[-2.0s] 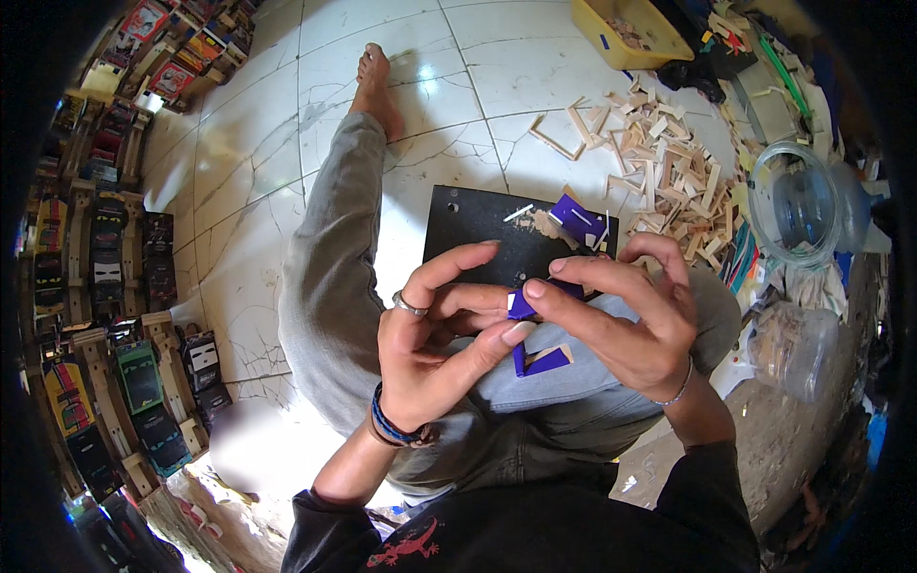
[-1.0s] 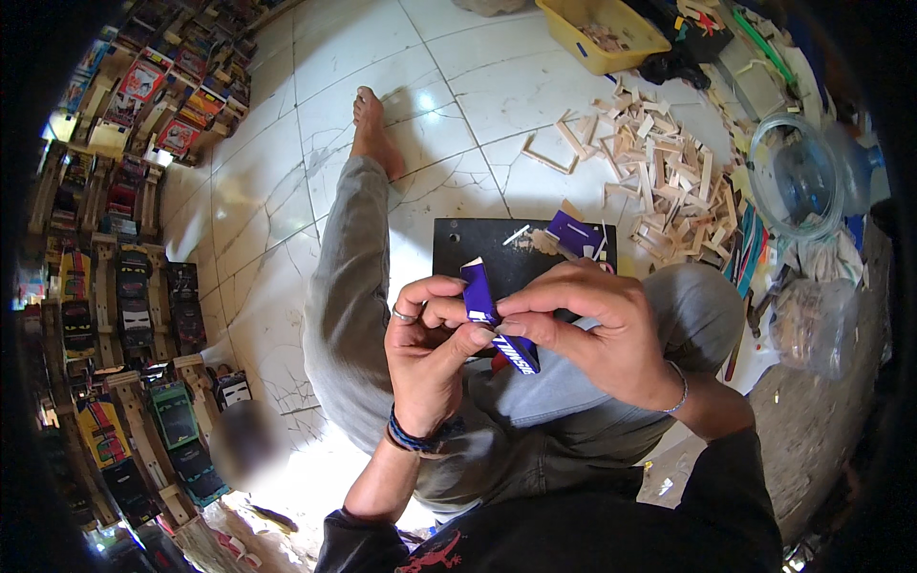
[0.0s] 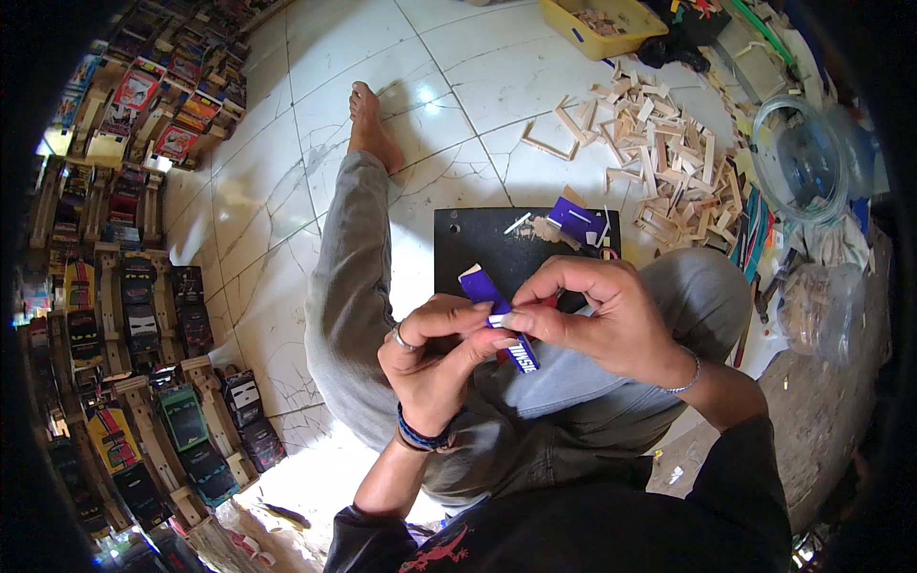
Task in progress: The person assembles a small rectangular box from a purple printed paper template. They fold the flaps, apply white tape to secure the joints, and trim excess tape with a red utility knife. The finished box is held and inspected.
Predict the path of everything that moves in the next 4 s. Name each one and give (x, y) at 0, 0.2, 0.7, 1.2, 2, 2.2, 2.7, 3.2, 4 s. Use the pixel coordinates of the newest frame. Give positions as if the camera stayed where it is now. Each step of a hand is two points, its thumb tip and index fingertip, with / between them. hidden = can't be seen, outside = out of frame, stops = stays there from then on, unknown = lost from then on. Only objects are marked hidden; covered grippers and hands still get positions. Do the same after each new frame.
purple-covered U-shaped wooden frame: (507, 332) (507, 346) (499, 362) (468, 342) (498, 307) (511, 291) (533, 274) (527, 271) (467, 390)
purple sticker piece with white back: (575, 218) (575, 218) (575, 218) (574, 219) (574, 220) (564, 214) (587, 225) (611, 172) (481, 354)
left hand: (500, 341)/(476, 317) (491, 331)/(456, 291) (450, 315)/(461, 278) (450, 283)/(456, 269) (520, 255)/(522, 248) (533, 242)/(543, 233) (554, 234)/(562, 229) (550, 236)/(551, 217) (490, 409)/(427, 362)
right hand: (520, 324)/(522, 312) (531, 306)/(525, 287) (519, 299)/(510, 276) (542, 273)/(525, 221) (586, 266)/(585, 225) (576, 249)/(583, 229) (591, 223)/(594, 219) (613, 161)/(602, 159) (519, 385)/(499, 355)

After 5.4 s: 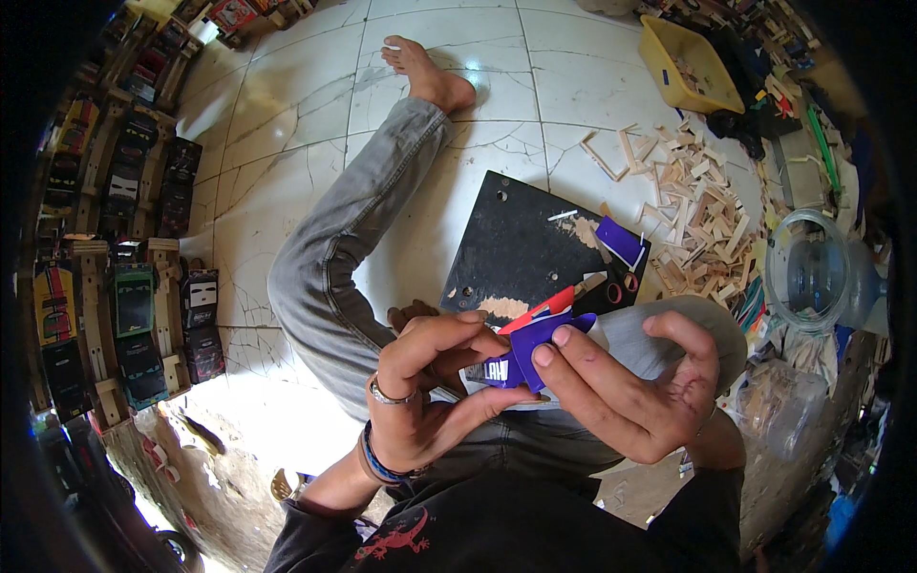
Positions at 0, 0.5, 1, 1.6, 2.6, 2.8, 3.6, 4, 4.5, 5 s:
purple-covered U-shaped wooden frame: (497, 372) (498, 376) (497, 369) (455, 405) (418, 348) (399, 340) (439, 379) (418, 349) (440, 353) (383, 317)
purple sticker piece with white back: (545, 344) (544, 348) (521, 340) (532, 335) (510, 339) (520, 320) (511, 329) (507, 339) (518, 327) (514, 314)
left hand: (515, 403)/(471, 317) (515, 408)/(470, 326) (508, 379)/(502, 333) (468, 321)/(492, 333) (461, 354)/(458, 329) (444, 343)/(433, 317) (474, 350)/(466, 323) (466, 348)/(455, 319) (472, 348)/(458, 324) (415, 334)/(412, 316)
right hand: (592, 364)/(556, 352) (600, 362)/(559, 352) (550, 396)/(534, 347) (550, 357)/(545, 331) (539, 346)/(532, 338) (544, 327)/(539, 316) (526, 337)/(512, 334) (527, 351)/(506, 339) (524, 351)/(508, 326) (528, 335)/(522, 322)

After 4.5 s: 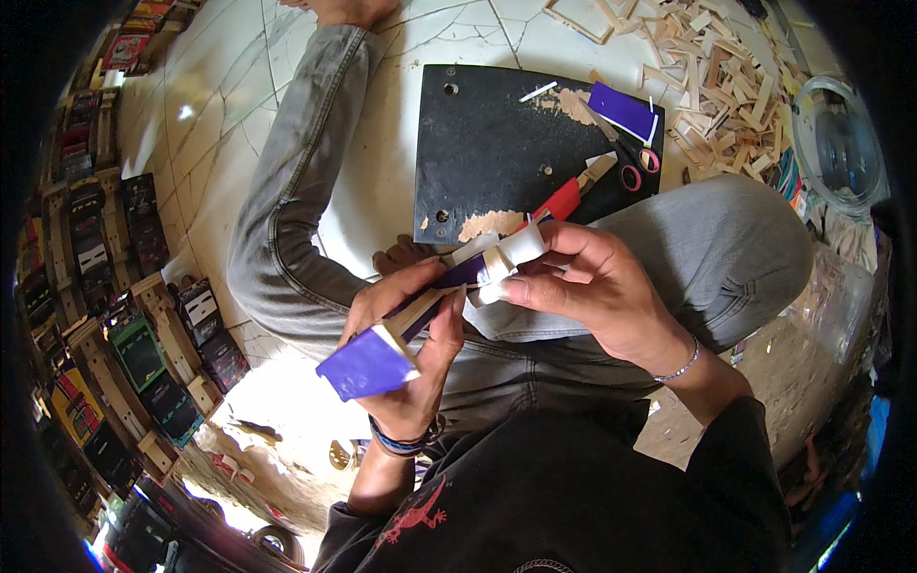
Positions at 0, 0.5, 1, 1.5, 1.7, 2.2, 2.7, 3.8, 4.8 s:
purple-covered U-shaped wooden frame: (411, 315) (321, 301) (447, 328) (434, 312) (430, 309) (423, 313) (424, 314) (422, 314) (431, 310)
purple sticker piece with white back: (504, 258) (500, 238) (489, 248) (491, 243) stops
left hand: (451, 298)/(425, 272) (365, 308)/(359, 284) (475, 317)/(440, 289) (466, 311)/(436, 278) (467, 311)/(435, 281) (464, 306)/(430, 280) (467, 307)/(434, 281) (467, 304)/(437, 285) (473, 298)/(446, 284)
right hand: (517, 291)/(493, 257) (522, 261)/(514, 244) (507, 285)/(497, 261) (504, 281)/(497, 262) (505, 278)/(496, 264) (502, 281)/(490, 255) (504, 282)/(493, 255) (504, 279)/(491, 261) (510, 280)/(500, 262)

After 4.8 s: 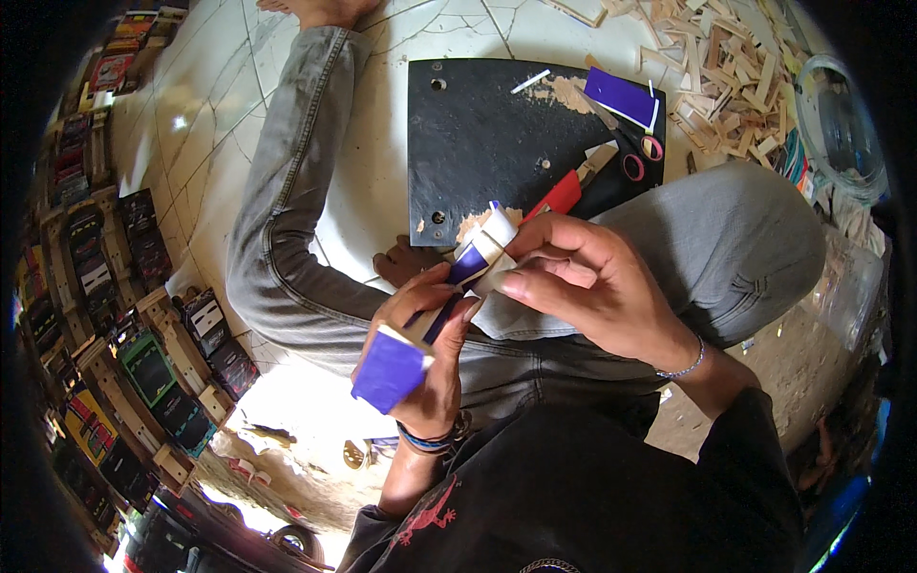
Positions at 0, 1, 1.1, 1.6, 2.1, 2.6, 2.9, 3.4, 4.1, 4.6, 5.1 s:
purple-covered U-shaped wooden frame: (428, 318) (509, 325) (511, 335) (510, 335) (531, 353) (531, 351) (531, 350) (540, 341) (539, 331) (522, 324) (547, 324)
purple sticker piece with white back: (487, 244) (513, 238) (512, 242) (507, 241) (508, 245) stops
left hand: (472, 303)/(443, 290) (503, 291)/(479, 212) (502, 290)/(477, 212) (504, 285)/(471, 218) (518, 286)/(473, 228) (519, 288)/(477, 224) (519, 286)/(481, 226) (518, 285)/(472, 221) (510, 282)/(483, 229) (498, 285)/(461, 223) (487, 299)/(453, 225)
right hand: (508, 286)/(497, 265) (523, 273)/(527, 226) (524, 275)/(525, 233) (526, 267)/(525, 245) (529, 266)/(529, 252) (528, 266)/(528, 251) (526, 264)/(526, 250) (526, 255)/(523, 236) (534, 282)/(539, 255) (536, 276)/(527, 261) (543, 297)/(522, 272)

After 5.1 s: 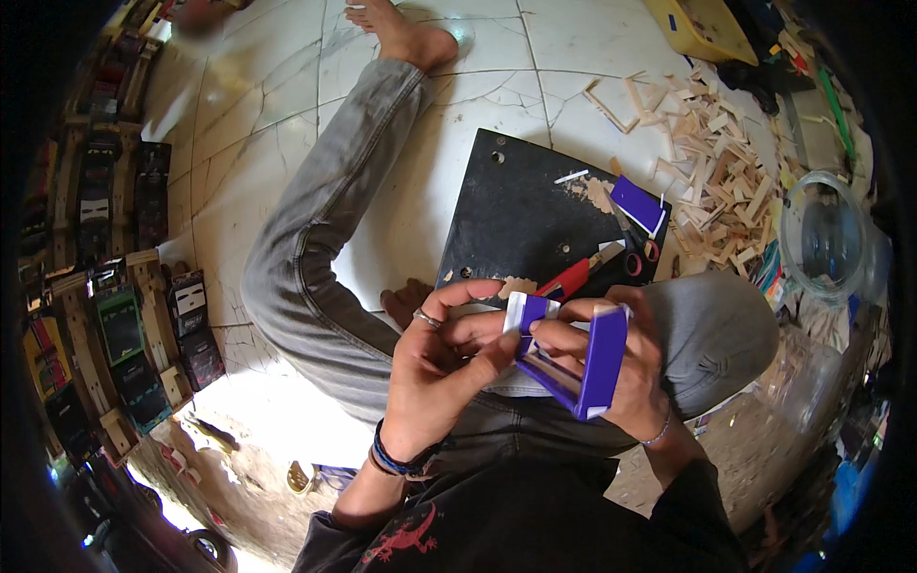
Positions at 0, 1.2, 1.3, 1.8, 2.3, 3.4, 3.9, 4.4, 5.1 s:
purple-covered U-shaped wooden frame: (552, 378) (547, 368) (547, 373) (582, 342) (588, 340) (585, 386) (572, 398) (587, 398) (589, 388)
purple sticker piece with white back: (532, 312) (496, 302) (497, 301) (506, 299) (507, 310) (523, 320) (532, 336) (540, 342) (534, 329)
left hand: (507, 350)/(490, 282) (508, 334)/(496, 269) (509, 334)/(495, 269) (524, 319)/(500, 257) (526, 327)/(499, 263) (519, 354)/(495, 264) (529, 368)/(525, 279) (542, 376)/(549, 285) (534, 361)/(521, 271)
right hand: (548, 356)/(540, 333) (526, 375)/(532, 334) (527, 372)/(530, 333) (539, 340)/(550, 300) (548, 334)/(552, 297) (545, 372)/(544, 354) (542, 396)/(536, 372) (558, 394)/(543, 387) (551, 377)/(544, 363)

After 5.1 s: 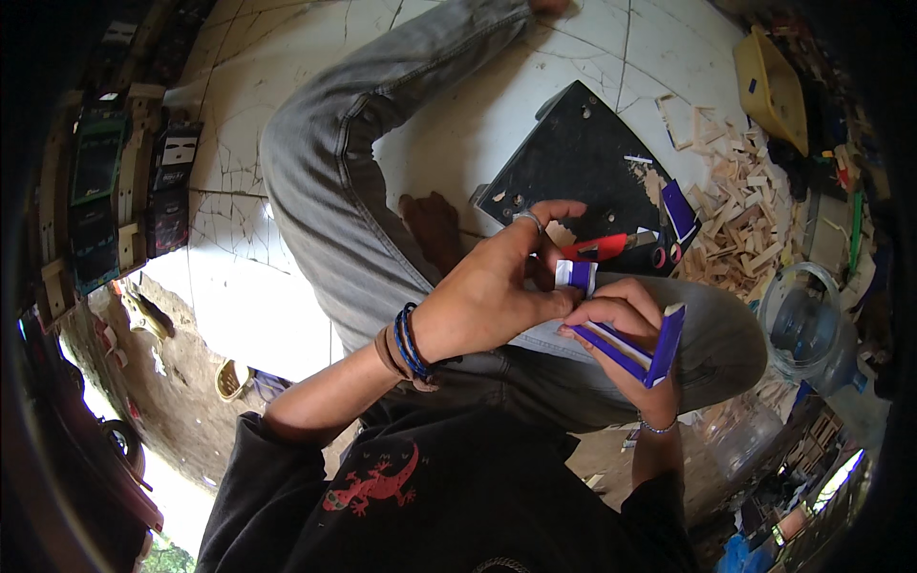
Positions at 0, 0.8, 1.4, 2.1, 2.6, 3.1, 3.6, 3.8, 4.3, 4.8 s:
purple-covered U-shaped wooden frame: (612, 350) (626, 343) (569, 358) (534, 373) (559, 382) (579, 376) (563, 376) (551, 364) (547, 356) (537, 346)
purple sticker piece with white back: (576, 276) (583, 265) (570, 281) (569, 292) (566, 294) (558, 296) (561, 294) (566, 278) (562, 278) (556, 283)
left hand: (568, 308)/(582, 218) (555, 254)/(568, 228) (551, 283)/(559, 248) (554, 294)/(554, 263) (558, 308)/(560, 280) (555, 318)/(553, 239) (554, 313)/(543, 233) (556, 300)/(554, 262) (552, 294)/(551, 274) (551, 301)/(547, 280)
right hand: (573, 330)/(576, 313) (584, 331)/(588, 305) (575, 342)/(562, 332) (587, 289)/(571, 272) (569, 306)/(573, 285) (573, 313)/(572, 287) (573, 301)/(572, 283) (581, 284)/(574, 261) (581, 275)/(578, 268) (571, 273)/(572, 270)

